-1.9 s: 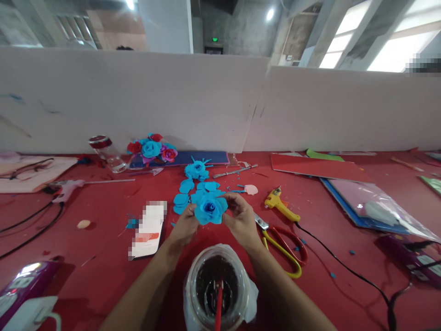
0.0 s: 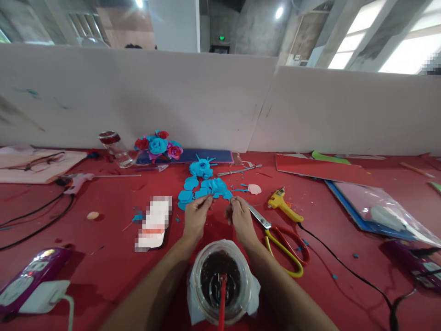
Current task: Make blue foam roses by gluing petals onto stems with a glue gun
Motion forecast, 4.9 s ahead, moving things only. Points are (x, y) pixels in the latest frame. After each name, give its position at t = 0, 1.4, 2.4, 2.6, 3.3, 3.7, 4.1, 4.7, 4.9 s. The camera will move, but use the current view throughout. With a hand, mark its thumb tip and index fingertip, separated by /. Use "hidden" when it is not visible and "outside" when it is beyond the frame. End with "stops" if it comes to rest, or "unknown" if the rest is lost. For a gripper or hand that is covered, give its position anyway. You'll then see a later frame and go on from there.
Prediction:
yellow hot glue gun: (281, 204) (281, 204) (281, 204) (281, 204) (281, 204) (278, 200) (291, 187) (244, 200) (243, 200)
right hand: (232, 200)/(230, 208) (228, 198)/(224, 206) (222, 203)/(217, 195) (222, 202)/(220, 196) (241, 196)/(240, 203) (282, 209)/(286, 202) (279, 193)/(279, 197) (235, 206)/(233, 201) (234, 205)/(235, 202)

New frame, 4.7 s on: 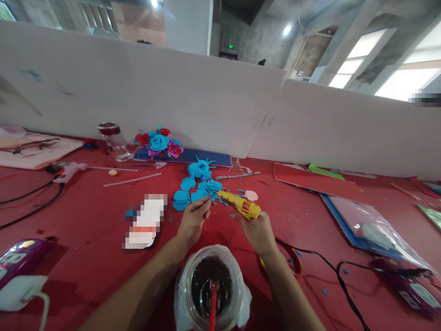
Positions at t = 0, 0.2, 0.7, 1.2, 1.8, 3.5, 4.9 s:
blue foam rose on a stem: (209, 188) (209, 189) (209, 189) (208, 190) (208, 190) (209, 195) (177, 183)
yellow hot glue gun: (242, 205) (241, 205) (238, 208) (240, 211) (239, 210) (268, 209) (272, 215)
left hand: (214, 201)/(214, 199) (214, 201)/(214, 199) (215, 201)/(215, 201) (213, 201)/(212, 199) (214, 202)/(213, 200) (212, 203)/(209, 202) (180, 191)/(180, 195)
right hand: (231, 211)/(230, 205) (231, 210)/(231, 206) (232, 209)/(235, 212) (239, 211)/(239, 211) (234, 211)/(237, 212) (278, 207)/(274, 198) (196, 205)/(196, 202)

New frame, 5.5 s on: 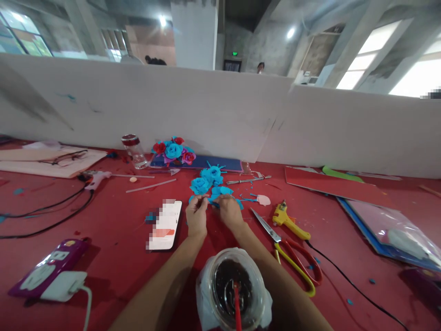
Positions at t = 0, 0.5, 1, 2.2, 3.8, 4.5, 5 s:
left hand: (208, 198)/(208, 197) (216, 198)/(216, 196) (218, 199)/(211, 198) (218, 204)/(217, 202) unknown
right hand: (215, 205)/(213, 207) (225, 198)/(222, 203) (225, 200)/(225, 204) (219, 203)/(221, 205) (229, 200)/(229, 202) (224, 198)/(223, 203) (222, 201)/(221, 201)

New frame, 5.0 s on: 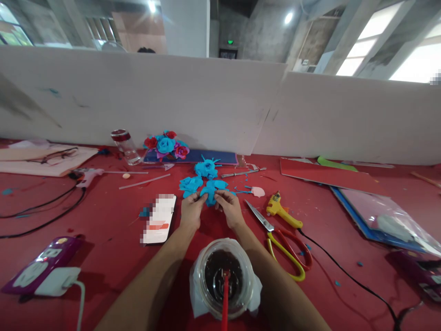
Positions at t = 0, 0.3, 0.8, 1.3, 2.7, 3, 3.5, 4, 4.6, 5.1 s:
blue foam rose on a stem: (191, 186) (192, 185) (193, 186) (201, 186) hidden (194, 206) (198, 209) (192, 203) (195, 201) (214, 197)
yellow hot glue gun: (280, 210) (280, 210) (280, 210) (280, 210) (280, 210) (280, 210) (280, 210) (275, 205) (280, 204) (252, 207)
blue foam petal: (211, 192) (211, 192) (213, 193) (228, 186) (221, 195) (222, 196) (221, 197) (218, 198) (220, 205) (224, 213)
right hand: (214, 194)/(214, 194) (219, 193)/(218, 194) (218, 193)/(216, 187) (236, 185)/(235, 186) (224, 200)/(223, 198) (225, 199)/(225, 198) (227, 198)/(226, 195) (279, 208)/(279, 203) (284, 209)/(288, 202) (248, 217)/(250, 218)

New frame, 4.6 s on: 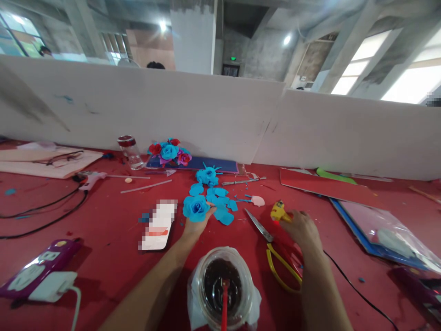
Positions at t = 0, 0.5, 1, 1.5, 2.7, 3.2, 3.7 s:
blue foam rose on a stem: (196, 208) (215, 204) (218, 205) stops
yellow hot glue gun: (280, 214) (253, 216) (240, 223) (241, 221) (248, 218) (239, 222) (245, 219)
blue foam petal: (220, 213) (224, 221) stops
left hand: (215, 207)/(214, 207) (217, 219)/(213, 221) (218, 220)/(214, 221) (218, 224)/(216, 219) stops
right hand: (284, 219)/(288, 213) (248, 226)/(250, 228) (235, 231)/(239, 232) (236, 229)/(243, 233) (243, 225)/(255, 233) (234, 231)/(245, 235) (240, 227)/(252, 234)

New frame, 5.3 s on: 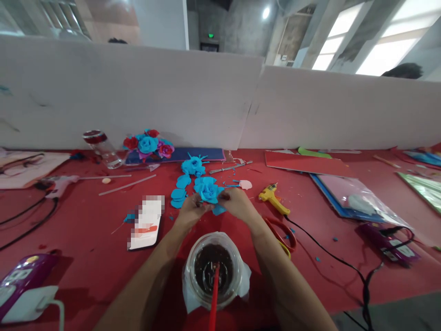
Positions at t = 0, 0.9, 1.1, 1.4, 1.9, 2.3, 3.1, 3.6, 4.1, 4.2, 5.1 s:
blue foam rose on a stem: (207, 190) (200, 193) (198, 193) (194, 186) (204, 189) (205, 189) (204, 190) stops
left hand: (215, 204)/(211, 201) (204, 195)/(205, 196) (207, 195)/(206, 196) (208, 191)/(206, 196) (210, 194)/(209, 190) (213, 196)/(212, 188) (212, 198)/(210, 193) (206, 196)/(206, 197) (208, 198)/(206, 200) (208, 198)/(207, 201) (206, 197)/(202, 201)
right hand: (216, 200)/(217, 203) (227, 185)/(225, 185) (225, 185)/(223, 185) (225, 184)/(220, 183) (221, 187)/(214, 184) (218, 188)/(212, 186) (219, 186)/(213, 185) (220, 188)/(213, 186) (215, 192)/(212, 193) (215, 192)/(213, 192) (221, 195)/(216, 188)

